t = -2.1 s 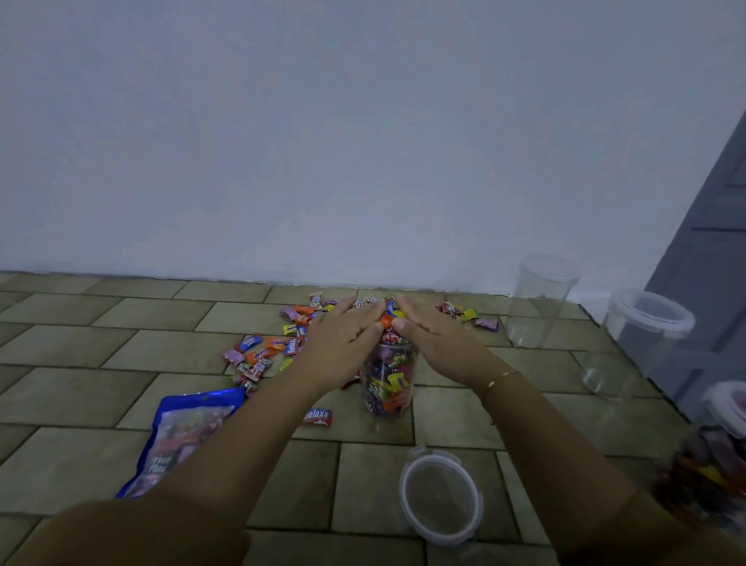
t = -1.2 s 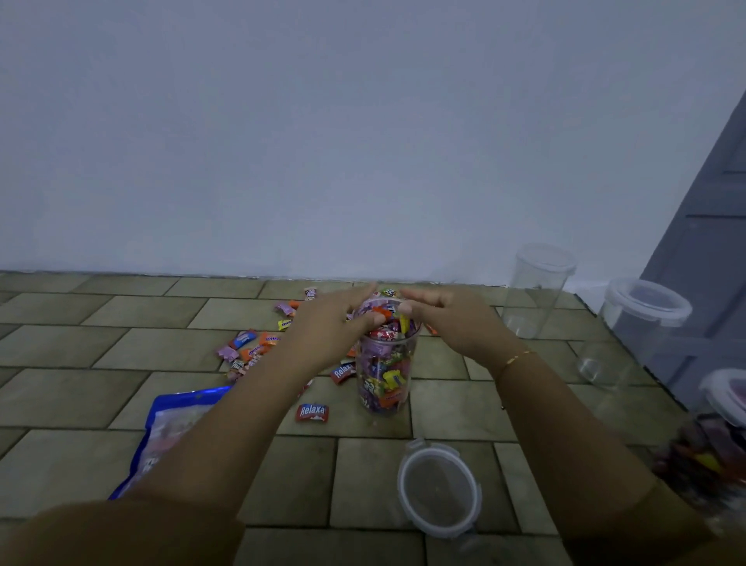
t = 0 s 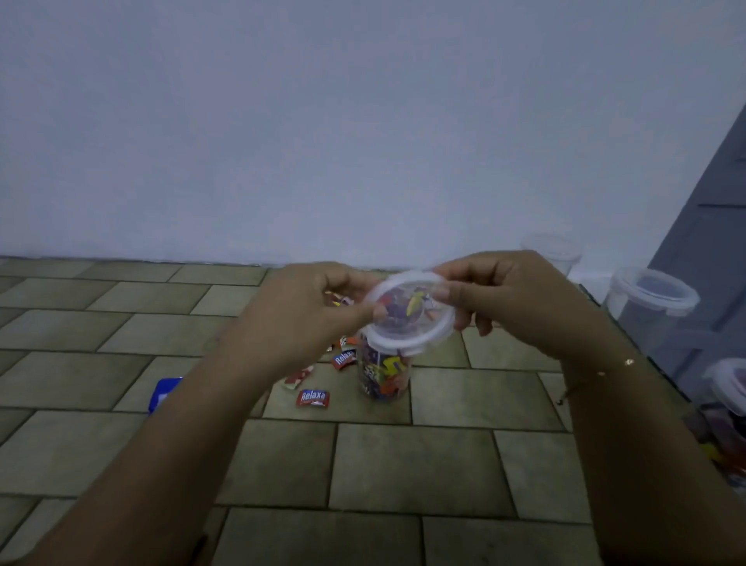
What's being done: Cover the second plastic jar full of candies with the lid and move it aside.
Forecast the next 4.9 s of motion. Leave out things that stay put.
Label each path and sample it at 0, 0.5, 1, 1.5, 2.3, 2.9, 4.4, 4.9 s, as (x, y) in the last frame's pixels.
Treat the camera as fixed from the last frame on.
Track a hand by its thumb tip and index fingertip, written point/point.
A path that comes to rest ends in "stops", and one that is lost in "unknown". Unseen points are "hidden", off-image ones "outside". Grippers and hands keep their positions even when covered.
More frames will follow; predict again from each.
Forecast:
clear plastic jar full of candies: (386, 361) (386, 361) (386, 361) (386, 361) (383, 344) (388, 350) (631, 375) (612, 369)
round clear plastic lid: (408, 310) (414, 284) (387, 298) (384, 296) (387, 301) (388, 302) (619, 333) (644, 343)
tall transparent plastic jar: (635, 327) (635, 327) (635, 327) (635, 327) (635, 327) (635, 327) hidden (519, 323)
round clear plastic lid: (655, 288) (655, 288) (655, 288) (655, 288) (655, 288) (655, 288) (688, 282) (517, 280)
left hand: (389, 307)/(393, 290) (381, 300)/(391, 276) (366, 317)/(364, 289) (373, 310)/(363, 297) (389, 332)/(360, 297) (393, 333)/(355, 298) (634, 348)/(569, 264) (478, 285)/(481, 282)
right hand: (429, 289)/(419, 278) (427, 315)/(434, 303) (407, 320)/(407, 309) (394, 308)/(406, 307) (392, 317)/(405, 301) (396, 318)/(404, 301) (635, 292)/(624, 297) (521, 281)/(518, 283)

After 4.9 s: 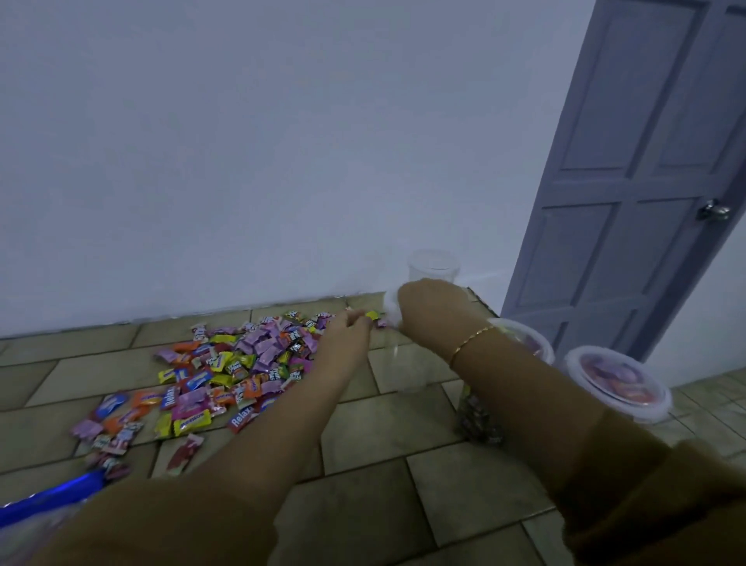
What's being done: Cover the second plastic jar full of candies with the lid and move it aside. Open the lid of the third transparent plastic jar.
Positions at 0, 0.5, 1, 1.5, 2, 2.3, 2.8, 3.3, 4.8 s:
tall transparent plastic jar: (410, 348) (297, 403) (291, 413) (280, 419) (271, 406) (279, 405) (297, 404) (317, 386) (331, 363)
round clear plastic lid: (402, 306) (296, 353) (294, 360) (291, 364) (293, 358) (297, 358) (306, 349) (327, 327) (400, 408)
left hand: (369, 315)/(372, 310) (287, 349)/(291, 350) (291, 352)/(261, 352) (299, 366)/(294, 363) (297, 352)/(268, 360) (282, 335)/(246, 359) (274, 330)/(279, 340) (307, 337)/(312, 311) (244, 467)/(211, 425)
right hand: (407, 305)/(406, 306) (317, 338)/(323, 356) (337, 325)/(325, 376) (310, 330)/(318, 368) (303, 323)/(307, 355) (319, 316)/(316, 338) (319, 300)/(319, 319) (351, 266)/(326, 297) (299, 465)/(297, 453)

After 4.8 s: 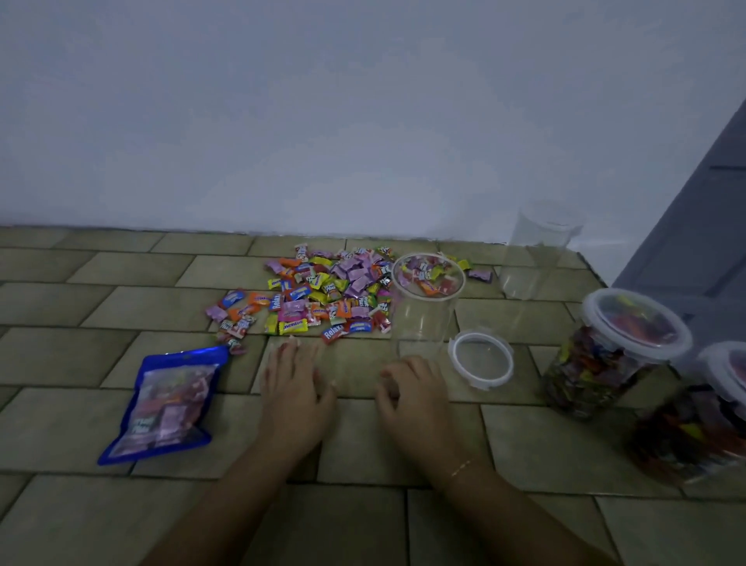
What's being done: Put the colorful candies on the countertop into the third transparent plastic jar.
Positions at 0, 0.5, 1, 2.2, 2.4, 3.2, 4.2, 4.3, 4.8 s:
tall transparent plastic jar: (422, 310) (422, 310) (422, 310) (422, 310) (422, 310) (422, 310) (353, 321) (350, 322) (343, 323)
handful of orange and mixed candies: hidden (287, 313) (298, 309) (319, 332) (322, 336) (374, 205) (334, 234) (333, 237) (326, 350)
handful of red-wrapped candies: hidden (332, 314) (340, 312) (350, 336) (346, 348) (487, 220) (386, 249) (383, 249) (371, 250)
left hand: (333, 373)/(309, 333) (319, 330)/(308, 295) (324, 323)/(322, 290) (332, 334)/(325, 339) (333, 327)/(325, 339) (353, 167)/(379, 194) (318, 193)/(336, 219) (319, 195)/(336, 221) (330, 209)/(347, 211)
right hand: (380, 383)/(379, 373) (321, 329)/(331, 297) (322, 319)/(341, 307) (336, 321)/(345, 331) (348, 322)/(348, 336) (503, 169)/(482, 187) (399, 206)/(387, 221) (395, 206)/(383, 221) (388, 205)/(373, 223)

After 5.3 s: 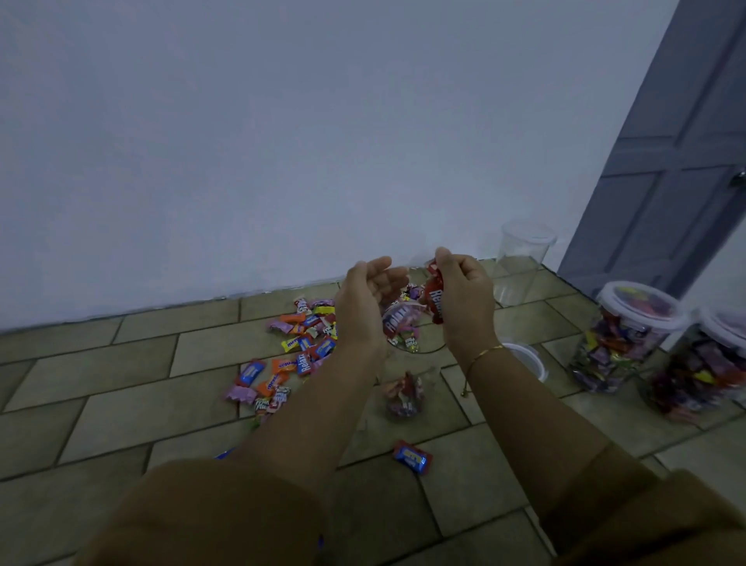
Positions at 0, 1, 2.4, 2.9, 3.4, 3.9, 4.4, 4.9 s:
handful of red-wrapped candies: (434, 292) (429, 304) (397, 396) stops
blue and red wrapped candy: (411, 456) (411, 456) (395, 437) hidden hidden hidden hidden hidden
handful of pink and yellow candies: hidden hidden (330, 374) (332, 362) (335, 353) (346, 366) (312, 339) (369, 293)
handful of purple and yellow candies: hidden hidden hidden (389, 328) (387, 333) (409, 349) (465, 322) (462, 265)
left hand: (364, 265)/(393, 263) (378, 328)/(392, 298) (401, 421)/(339, 380) (363, 369)/(333, 337) (379, 364)/(354, 333) (364, 359)/(356, 366) (273, 306)/(309, 320) (335, 234)/(359, 262)
right hand: (442, 248)/(435, 267) (419, 265)/(422, 266) (416, 343)/(418, 349) (380, 356)/(381, 332) (370, 364)/(365, 338) (400, 356)/(399, 337) (455, 313)/(451, 311) (451, 237)/(454, 242)

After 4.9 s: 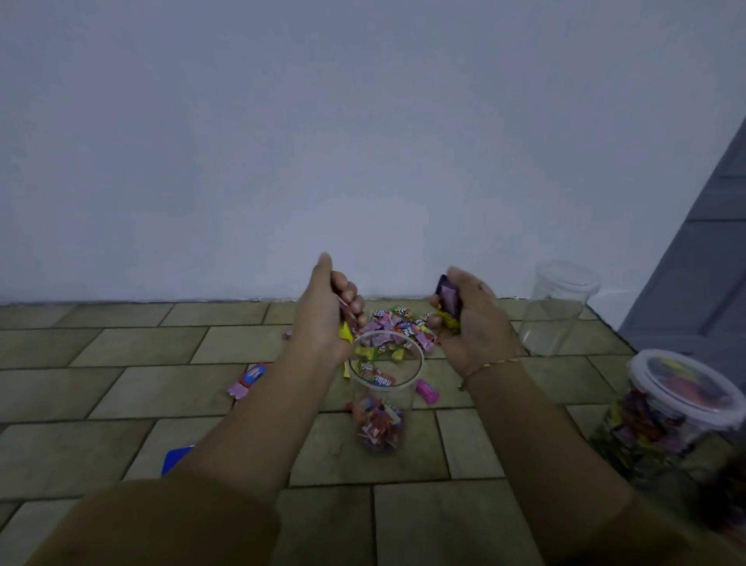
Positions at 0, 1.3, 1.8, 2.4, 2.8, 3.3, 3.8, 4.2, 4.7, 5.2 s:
handful of pink and yellow candies: (346, 319) (381, 424) hidden hidden hidden hidden hidden hidden hidden hidden
handful of purple and yellow candies: (449, 303) (407, 323) (381, 416) (381, 416) (381, 416) hidden hidden hidden hidden hidden
handful of blue, red and yellow candies: hidden hidden hidden hidden hidden hidden (345, 350) (346, 356) (348, 364) (331, 290)
handful of pink and green candies: hidden hidden hidden hidden hidden hidden (408, 347) (405, 364) (439, 381) (459, 332)
left hand: (327, 256)/(342, 286) (350, 283)/(366, 286) (347, 280)/(363, 287) (323, 283)/(338, 285) (317, 295)/(331, 296) (372, 381)/(368, 358) (390, 374)/(377, 348) (380, 365)/(371, 365) (363, 369)/(351, 361) (322, 269)/(334, 278)
right hand: (448, 272)/(450, 278) (417, 299)/(409, 311) (391, 311)/(381, 324) (376, 329)/(386, 312) (442, 298)/(424, 312) (412, 378)/(410, 377) (378, 354)/(389, 353) (395, 362)/(402, 364) (430, 352)/(428, 357) (469, 305)/(444, 320)

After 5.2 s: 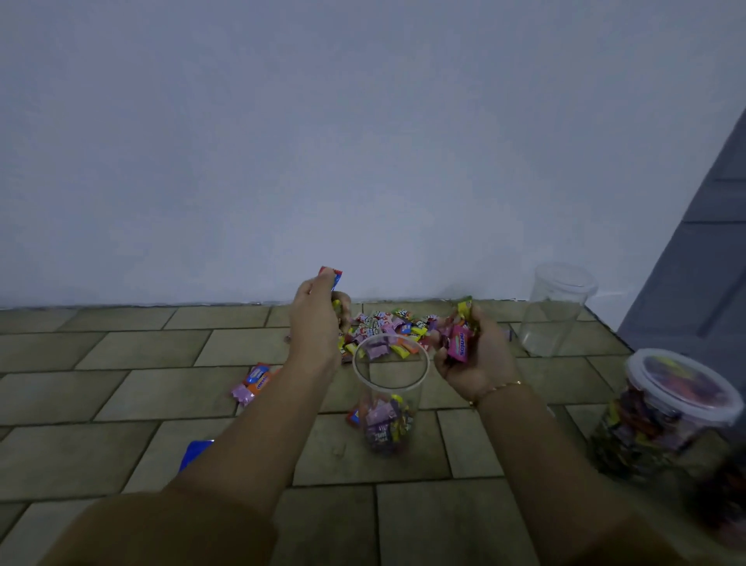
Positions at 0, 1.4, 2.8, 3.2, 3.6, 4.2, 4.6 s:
handful of blue, red and yellow candies: (333, 292) hidden (387, 400) (387, 400) (387, 400) hidden hidden
handful of pink and green candies: (459, 333) hidden (398, 405) (398, 405) (398, 405) hidden hidden
handful of purple-wrapped candies: hidden hidden (366, 338) (372, 346) (364, 348) (334, 301) (346, 290)
handful of purple and orange candies: hidden hidden (394, 331) (393, 345) (412, 347) (451, 325) (441, 306)
left hand: (325, 272)/(336, 280) (368, 289)/(380, 296) (379, 349)/(370, 326) (382, 349)/(378, 336) (371, 348)/(367, 340) (324, 284)/(333, 291) (328, 261)/(353, 283)
right hand: (469, 306)/(444, 321) (444, 295)/(414, 314) (380, 340)/(390, 331) (377, 352)/(386, 342) (410, 358)/(412, 354) (450, 314)/(452, 314) (446, 277)/(439, 286)

